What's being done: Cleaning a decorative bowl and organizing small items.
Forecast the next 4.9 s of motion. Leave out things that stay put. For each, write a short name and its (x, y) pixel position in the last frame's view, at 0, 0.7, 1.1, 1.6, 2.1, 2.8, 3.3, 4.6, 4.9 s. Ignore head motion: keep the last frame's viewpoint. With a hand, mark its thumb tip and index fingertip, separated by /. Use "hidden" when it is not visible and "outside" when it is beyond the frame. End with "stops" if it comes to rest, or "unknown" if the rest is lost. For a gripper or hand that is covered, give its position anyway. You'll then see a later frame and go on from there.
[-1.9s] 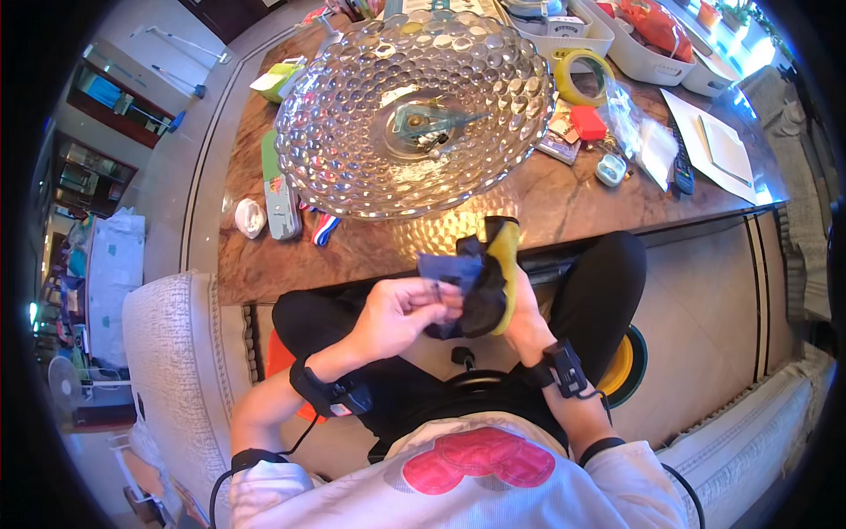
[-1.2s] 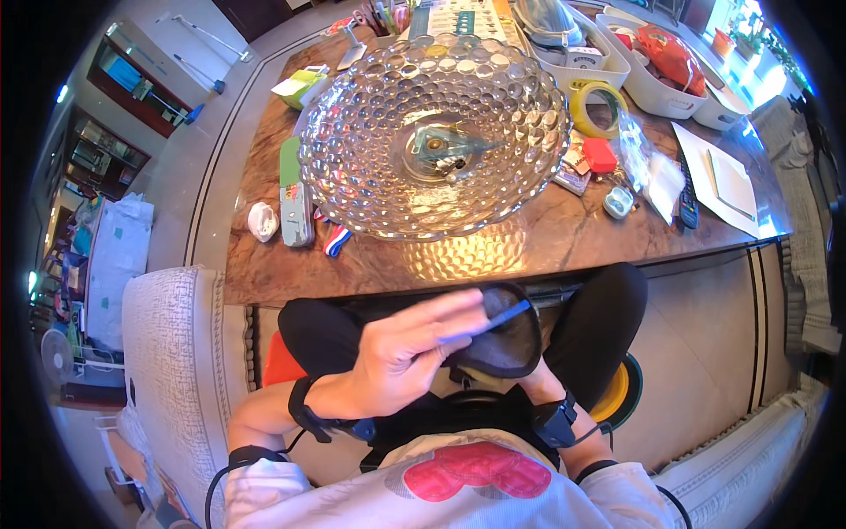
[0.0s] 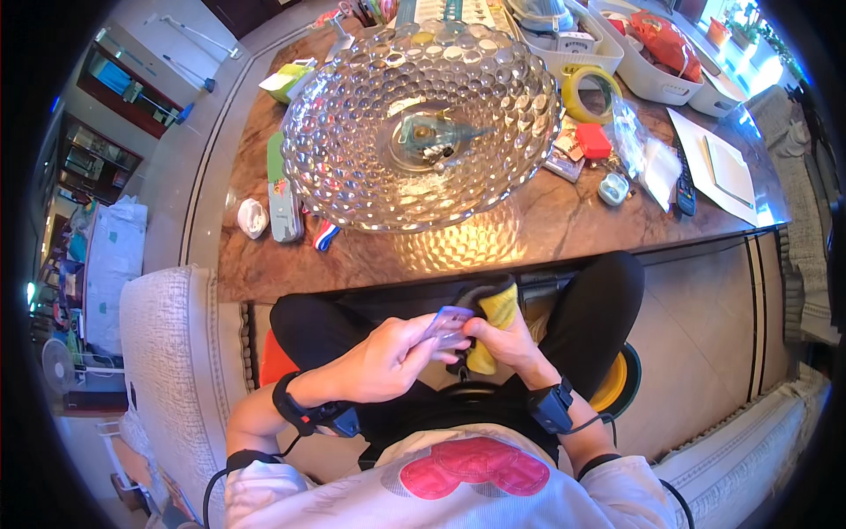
yellow and grey cleaning cloth: (490, 317) (477, 330) (504, 307) (487, 321) (600, 217) (530, 197) stops
clear triangular ruler: (447, 327) (417, 132) stops
green and white metal tin case: (283, 190) (283, 190) (290, 173) (310, 249) (455, 304) (463, 248) (457, 248) (467, 240) (453, 247)
left hand: (433, 336)/(465, 309) (273, 187)/(256, 176) (307, 203)/(279, 197) (292, 343)/(288, 269) (404, 347)/(406, 288) (428, 275)/(433, 225) (422, 273)/(416, 239) (416, 271)/(426, 211) (398, 281)/(423, 211)
right hand: (463, 316)/(460, 300) (497, 297)/(479, 286) (564, 286)/(537, 275) (554, 313)/(526, 303) (633, 194)/(605, 174) (493, 273)/(476, 241) (488, 263)/(471, 229) (480, 223)/(476, 209) (483, 228)/(478, 212)

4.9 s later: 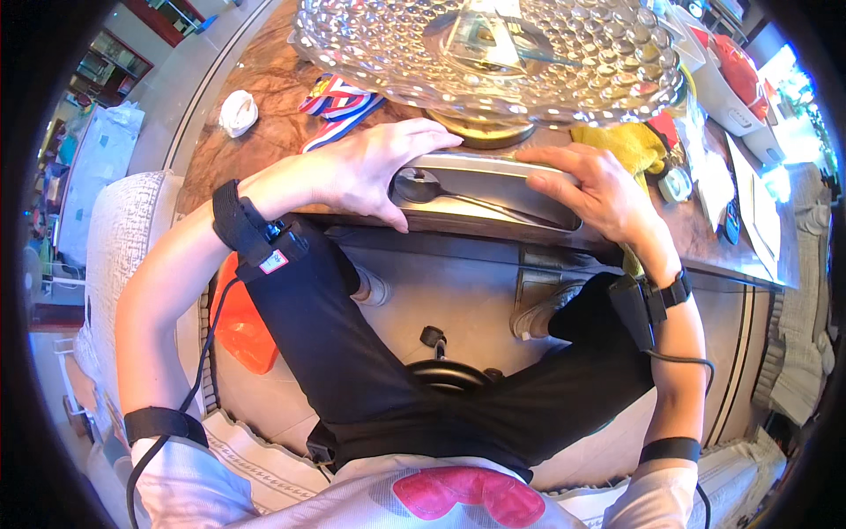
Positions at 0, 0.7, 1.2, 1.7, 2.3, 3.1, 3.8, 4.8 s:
yellow and grey cleaning cloth: (624, 151) (624, 151) (624, 151) (624, 151) (624, 151) (624, 151) (624, 151) (587, 208)
green and white metal tin case: (486, 192) (486, 184) (487, 190) (489, 210) (476, 209) (517, 201) (510, 199) (470, 219)
left hand: (404, 217)/(462, 133) (412, 214)/(418, 113) (404, 213)/(410, 142) (408, 216)/(412, 147) (408, 231)/(435, 141) (433, 218)/(442, 143) (416, 182)/(418, 134) (419, 268)/(416, 201)
right hand: (541, 175)/(532, 156) (552, 164)/(541, 150) (551, 199)/(547, 149) (537, 256)/(557, 188) (532, 258)/(530, 195) (595, 252)/(598, 211) (577, 255)/(575, 215) (590, 205)/(592, 180)

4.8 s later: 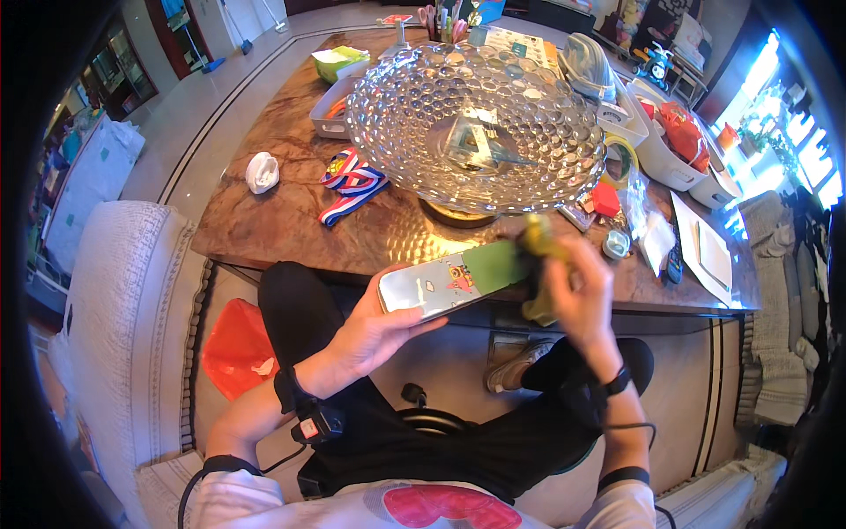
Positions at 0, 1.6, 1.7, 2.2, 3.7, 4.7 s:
yellow and grey cleaning cloth: (539, 264) (499, 273) (500, 273) (497, 269) (511, 350) hidden
green and white metal tin case: (453, 280) (443, 285) (444, 285) (412, 314) (471, 120) (471, 120)
medal with red, white and blue ribbon: (350, 184) (350, 184) (350, 184) (350, 184) (350, 184) outside
left hand: (419, 311)/(415, 263) (399, 277)/(424, 272) (402, 276)/(426, 271) (360, 310)/(378, 289) (314, 216)/(315, 199) outside
right hand: (543, 263)/(544, 244) (495, 250)/(494, 230) (497, 250)/(498, 230) (503, 264)/(497, 256) (479, 365)/(489, 346) (489, 375)/(494, 368)

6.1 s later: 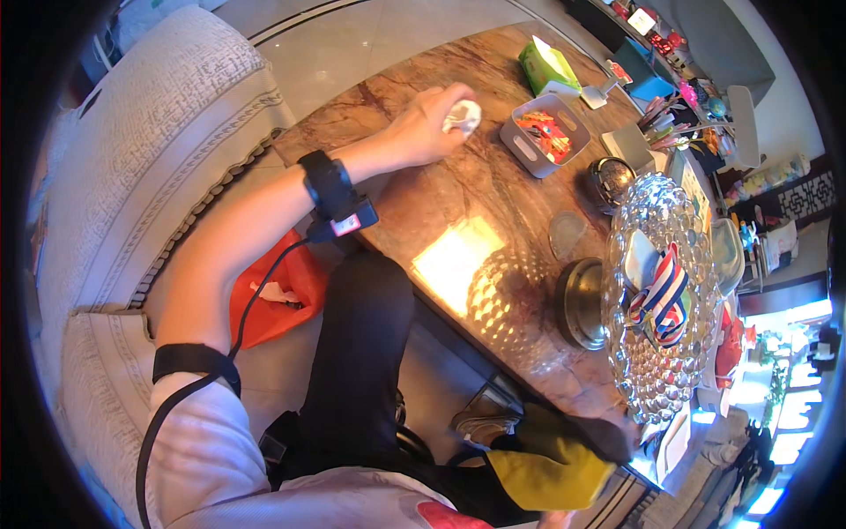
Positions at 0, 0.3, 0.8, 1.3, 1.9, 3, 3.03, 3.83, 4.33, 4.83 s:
yellow and grey cleaning cloth: (555, 466) (539, 470) (557, 476) (549, 475) (533, 461) (556, 408) (557, 407) (550, 413) (538, 417) (559, 409)
crumpled white wad: (461, 118) (669, 172) (641, 350) stops
clear plastic protractor: (567, 235) (567, 235) (567, 235) (547, 250) (514, 273) (532, 396) (532, 396) (532, 394) (520, 382) (528, 364)
left hand: (460, 126)/(474, 94) (664, 190)/(684, 140) (567, 162)/(564, 152) (579, 224)/(571, 203) (528, 272)/(542, 268) (537, 387)/(533, 385) (537, 389)/(532, 388) (543, 385)/(524, 390) (532, 352)/(531, 358) (532, 334)/(537, 334)
right hand: (578, 460)/(577, 443) (577, 471)/(574, 451) (573, 473)/(579, 450) (568, 472)/(573, 451) (539, 466)/(551, 440) (537, 401)/(569, 384) (538, 401)/(570, 386) (526, 408)/(561, 392) (505, 412)/(552, 391) (560, 399)/(565, 387)

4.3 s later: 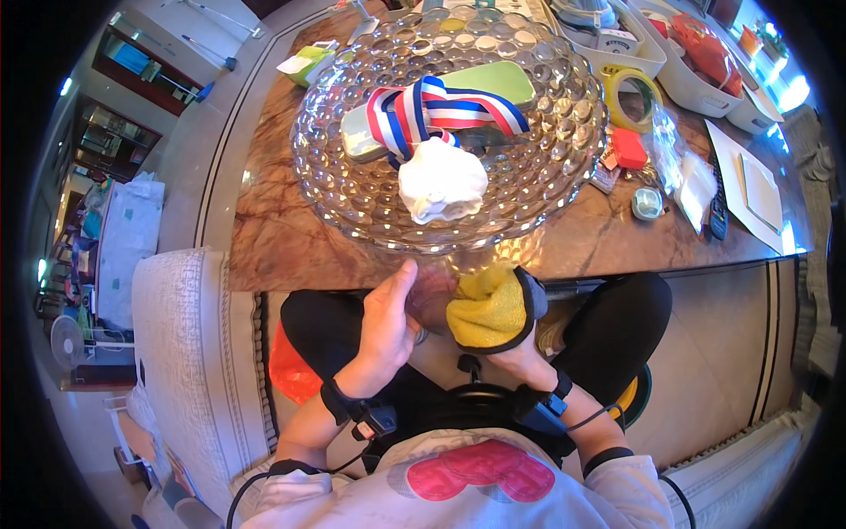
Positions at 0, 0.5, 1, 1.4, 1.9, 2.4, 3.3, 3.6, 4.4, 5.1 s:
yellow and grey cleaning cloth: (493, 308) (514, 285) (501, 287) (524, 283) (511, 306) (526, 284) (518, 284) (499, 298) (476, 318) (513, 292)
clear plastic protractor: (434, 294) (404, 280) (410, 295) (403, 293) (421, 298) (400, 289) (417, 287) (395, 286) (413, 284) (390, 288)
clear plastic protractor: hidden (461, 285) (457, 313) (469, 285) (460, 273) (433, 303) (458, 299) (465, 278) (451, 292) (460, 300)
left hand: (408, 266)/(433, 266) (372, 260)/(398, 250) (396, 272)/(429, 276) (390, 278)/(414, 269) (409, 286)/(418, 256) (412, 302)/(375, 237) (443, 319)/(419, 265) (428, 302)/(410, 266) (426, 305)/(426, 271) (402, 295)/(406, 272)
right hand: (457, 326)/(476, 277) (498, 276)/(504, 259) (485, 280)/(487, 259) (505, 284)/(519, 254) (483, 337)/(485, 300) (521, 291)/(526, 260) (500, 277)/(498, 259) (483, 288)/(488, 272) (452, 318)/(445, 286) (508, 277)/(499, 263)

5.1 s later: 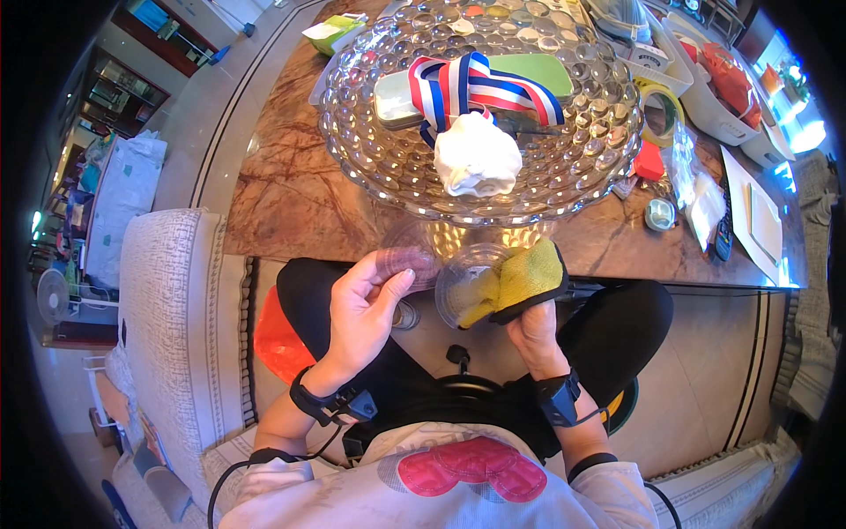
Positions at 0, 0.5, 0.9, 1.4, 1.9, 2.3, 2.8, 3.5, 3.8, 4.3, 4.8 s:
yellow and grey cleaning cloth: (522, 282) (526, 277) (518, 281) (510, 284) (505, 281) (502, 286) (488, 286) (468, 304) stops
clear plastic protractor: (407, 259) (421, 298) (451, 300) (449, 302) (435, 287) (416, 256) (409, 267) (427, 264) (427, 264) (432, 264) (434, 263)
clear plastic protractor: (468, 284) (474, 287) (481, 266) (465, 282) (458, 272) (469, 251) hidden hidden hidden hidden hidden
left hand: (413, 271)/(418, 248) (414, 270)/(427, 271) (429, 288)/(442, 297) (422, 282)/(443, 289) (417, 270)/(440, 262) (409, 257)/(415, 229) (402, 258)/(409, 236) (396, 261)/(420, 233) (397, 263)/(422, 234) (407, 266)/(429, 241) (428, 267)/(434, 241)
right hand: (519, 266)/(511, 251) (531, 260)/(523, 246) (505, 281)/(498, 250) (487, 284)/(485, 259) (491, 281)/(491, 256) (502, 272)/(497, 257) (473, 282)/(472, 266) (458, 294)/(456, 280) (458, 296)/(454, 281) stops

